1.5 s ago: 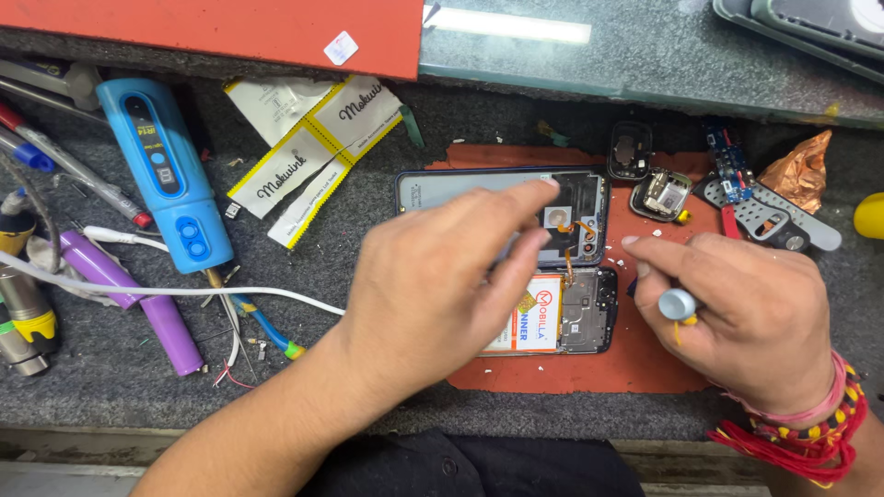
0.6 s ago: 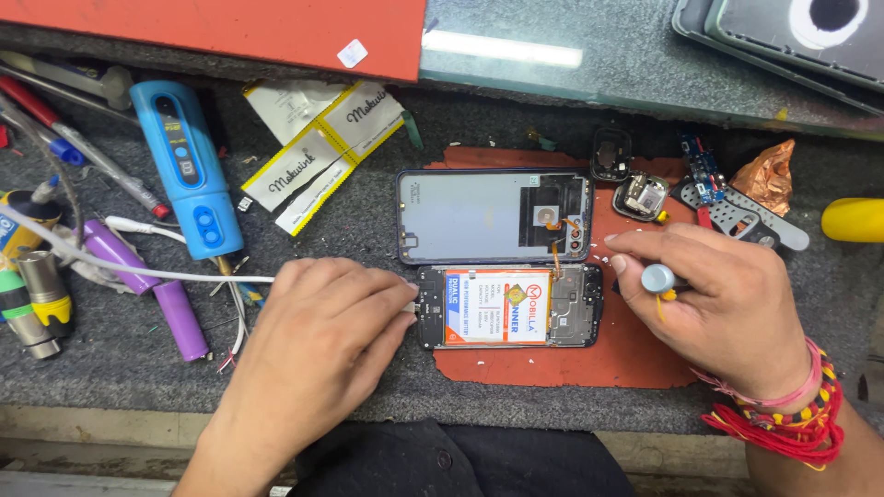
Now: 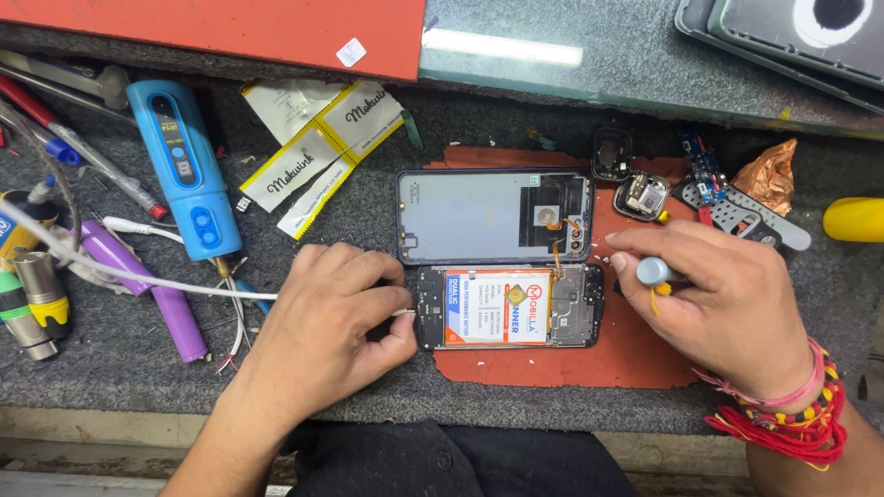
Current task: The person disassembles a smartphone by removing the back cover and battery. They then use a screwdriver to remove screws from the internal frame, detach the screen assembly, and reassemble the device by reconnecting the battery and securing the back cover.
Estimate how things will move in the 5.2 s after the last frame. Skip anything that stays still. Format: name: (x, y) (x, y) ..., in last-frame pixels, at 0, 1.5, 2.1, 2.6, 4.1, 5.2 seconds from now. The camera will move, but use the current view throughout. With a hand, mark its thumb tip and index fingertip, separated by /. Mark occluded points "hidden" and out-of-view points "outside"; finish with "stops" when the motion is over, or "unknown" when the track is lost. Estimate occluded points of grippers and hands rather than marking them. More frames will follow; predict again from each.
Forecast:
smartphone body with screen and battery: (508, 306) (508, 310) (504, 314) (509, 288) (502, 230) (474, 281)
blue phone back cover: (495, 217) (495, 217) (495, 217) (495, 217) (493, 181) (468, 246)
silver precision screwdriver: (652, 272) hidden (689, 305) (689, 305) (689, 305) hidden
white charging cable: (173, 284) (177, 242) (172, 198) stops
left hand: (406, 327)/(404, 309) (428, 368)/(448, 300) (426, 377)/(441, 302) (431, 341)/(412, 247) (407, 280)/(392, 189) (437, 283)/(445, 250)
right hand: (621, 269)/(620, 240) (584, 309)/(584, 276) (560, 353)/(543, 317) (587, 308)/(580, 279) (555, 210)/(545, 181) (514, 257)/(499, 215)

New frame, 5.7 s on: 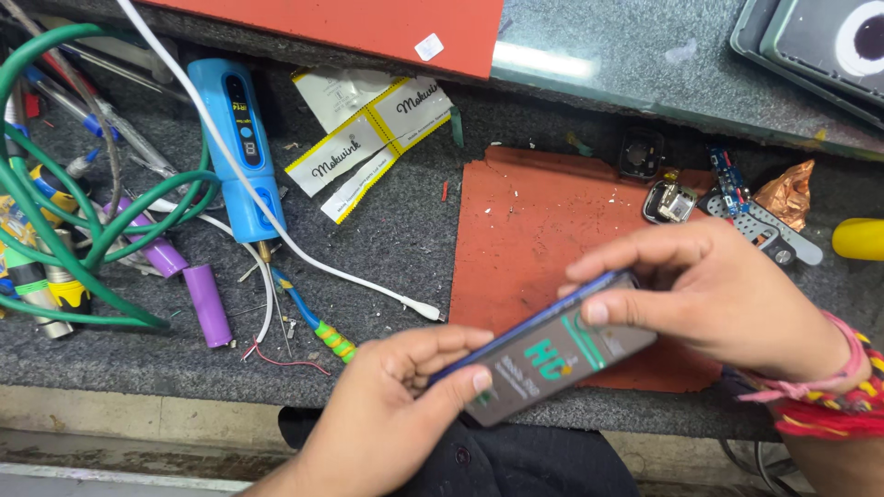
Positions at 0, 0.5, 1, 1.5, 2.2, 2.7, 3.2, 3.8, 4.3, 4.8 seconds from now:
smartphone body with screen and battery: (544, 353) (557, 381) (563, 386) (556, 389) (536, 381) (544, 378) (543, 389) (543, 376) (529, 391) (530, 374)
blue phone back cover: (528, 329) (539, 353) (543, 367) (537, 372) (507, 354) (520, 368) (498, 386) (523, 289) (579, 387) (580, 367)
left hand: (485, 379)/(498, 344) (531, 393)/(545, 375) (547, 406)/(555, 369) (542, 406)/(552, 375) (502, 390)/(540, 353) (533, 440)/(542, 328) (486, 312)/(569, 331) (460, 282)/(586, 307) (528, 312)/(558, 308) (515, 303)/(536, 285)
right hand: (590, 312)/(574, 279) (599, 329)/(572, 298) (596, 357)/(575, 328) (594, 359)/(570, 332) (596, 335)/(573, 297) (585, 313)/(557, 287) (597, 343)/(578, 311) (588, 337)/(589, 286) (588, 337)/(617, 320) (595, 298)/(620, 290)

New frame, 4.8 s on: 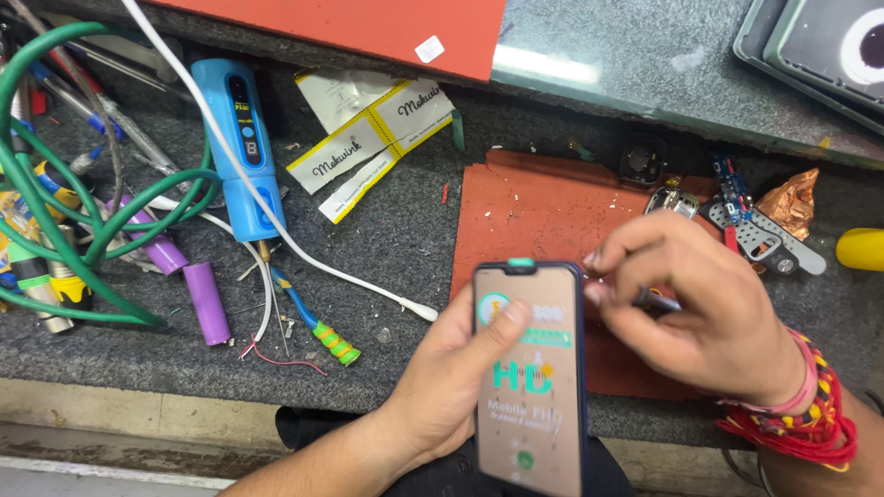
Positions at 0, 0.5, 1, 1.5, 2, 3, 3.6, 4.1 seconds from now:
smartphone body with screen and battery: (530, 378) (522, 395) (512, 437) (500, 349) (516, 416) (529, 444) (542, 449) (515, 286)
blue phone back cover: (581, 373) (574, 393) (526, 365) (530, 289) (565, 363) (582, 396) (594, 405) (568, 319)
left hand: (517, 306)/(539, 288) (539, 352)/(547, 318) outside/(515, 362) (483, 405)/(503, 274) (474, 470)/(535, 342) outside/(542, 366) (497, 489)/(563, 379) (558, 351)/(476, 218)
right hand: (599, 303)/(624, 297) (606, 340)/(615, 306) (579, 389)/(548, 336) (604, 321)/(612, 286) (651, 447)/(703, 446) (640, 461)/(711, 461) (621, 493)/(701, 474) (625, 250)/(580, 223)

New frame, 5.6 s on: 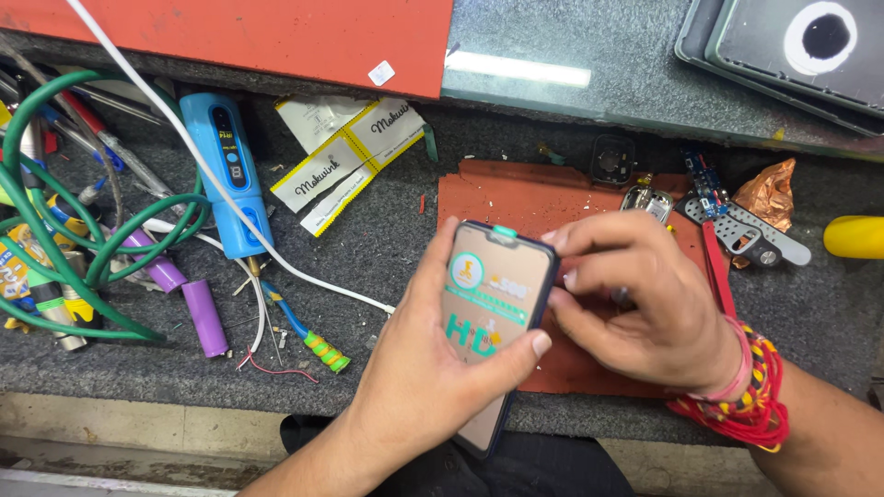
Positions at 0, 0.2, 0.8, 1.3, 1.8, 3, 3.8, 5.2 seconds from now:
smartphone body with screen and battery: (483, 331) (477, 309) (479, 309) (522, 363) (531, 379) (491, 326) (461, 259) (516, 274)
blue phone back cover: (536, 315) (524, 313) (431, 334) (470, 365) (475, 374) hidden hidden (463, 164)
left hand: (537, 346)/(444, 222) (511, 305)/(429, 206) (384, 240)/(484, 232) (449, 274)/(549, 284) (475, 285)/(574, 314) (378, 186)/(545, 219) (304, 196)/(460, 147) (369, 213)/(515, 183)
right hand: (553, 298)/(578, 276) (559, 303)/(541, 246) (544, 308)/(520, 251) (538, 316)/(531, 250) (540, 339)/(536, 288) (594, 434)/(645, 445) (566, 398)/(627, 361) (598, 305)/(580, 253)

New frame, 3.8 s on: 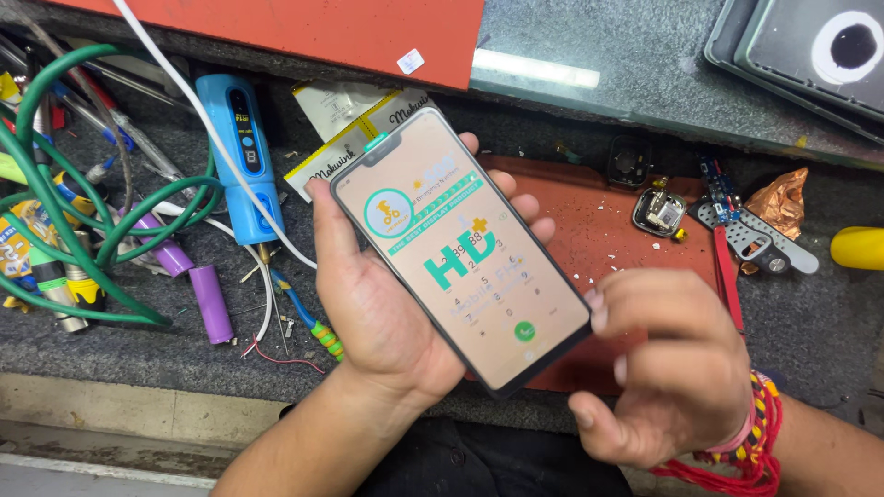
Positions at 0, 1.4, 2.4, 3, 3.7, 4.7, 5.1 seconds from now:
smartphone body with screen and battery: (463, 251) (515, 268) (611, 241) (548, 263) (524, 255) (489, 287) (465, 310)
blue phone back cover: hidden (478, 148) (458, 265) (424, 257) (460, 287) (525, 237) (525, 237)
left hand: (305, 184)/(465, 139) (369, 204)/(517, 177) (334, 203)/(478, 167) (363, 200)/(481, 167) (419, 229)/(443, 189) (463, 293)/(393, 221) (496, 309)/(406, 223)
right hand: (565, 392)/(626, 355) (596, 302)/(578, 249) (682, 247)/(646, 227) (612, 268)/(579, 259) (573, 251)/(545, 249) (534, 298)/(511, 287) (517, 359)/(496, 319)

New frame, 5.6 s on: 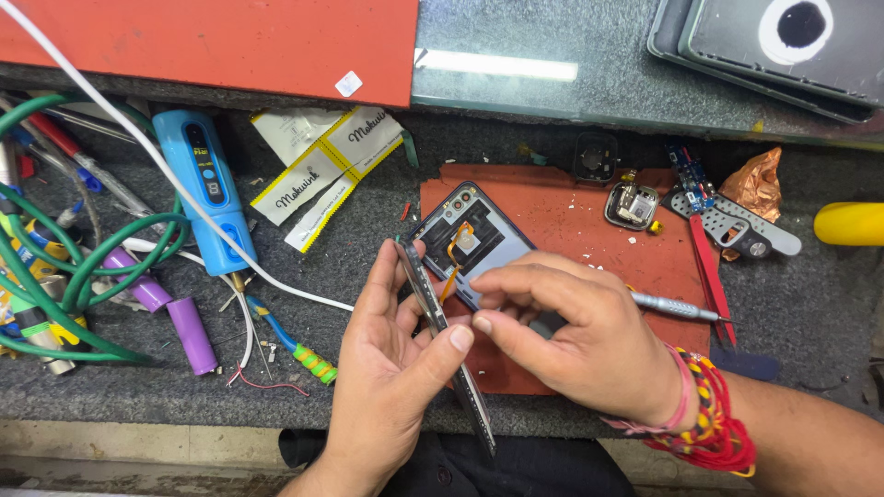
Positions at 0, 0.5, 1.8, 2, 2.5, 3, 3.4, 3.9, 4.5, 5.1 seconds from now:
smartphone body with screen and battery: (442, 338) (460, 346) (444, 344) (387, 353) (376, 358) (406, 266) (406, 57) (409, 71) (424, 67) (424, 67)
blue phone back cover: (486, 251) (486, 251) (486, 251) (486, 251) (486, 251) (486, 251) (486, 251) (452, 278) (460, 269) (454, 271)
left hand: (459, 334)/(395, 239) (476, 352)/(417, 242) (450, 342)/(410, 239) (368, 330)/(377, 250) (345, 349)/(388, 249) (363, 329)/(405, 244) (398, 309)/(380, 251) (413, 300)/(457, 202) (417, 306)/(456, 186) (422, 327)/(453, 188)
right hand: (486, 322)/(481, 287) (475, 334)/(473, 302) (494, 298)/(502, 284) (518, 271)/(521, 258) (517, 293)/(513, 288) (491, 339)/(455, 321) (450, 56)/(430, 57) (468, 43)/(488, 54) (504, 259)/(513, 225) (499, 244)/(508, 234)

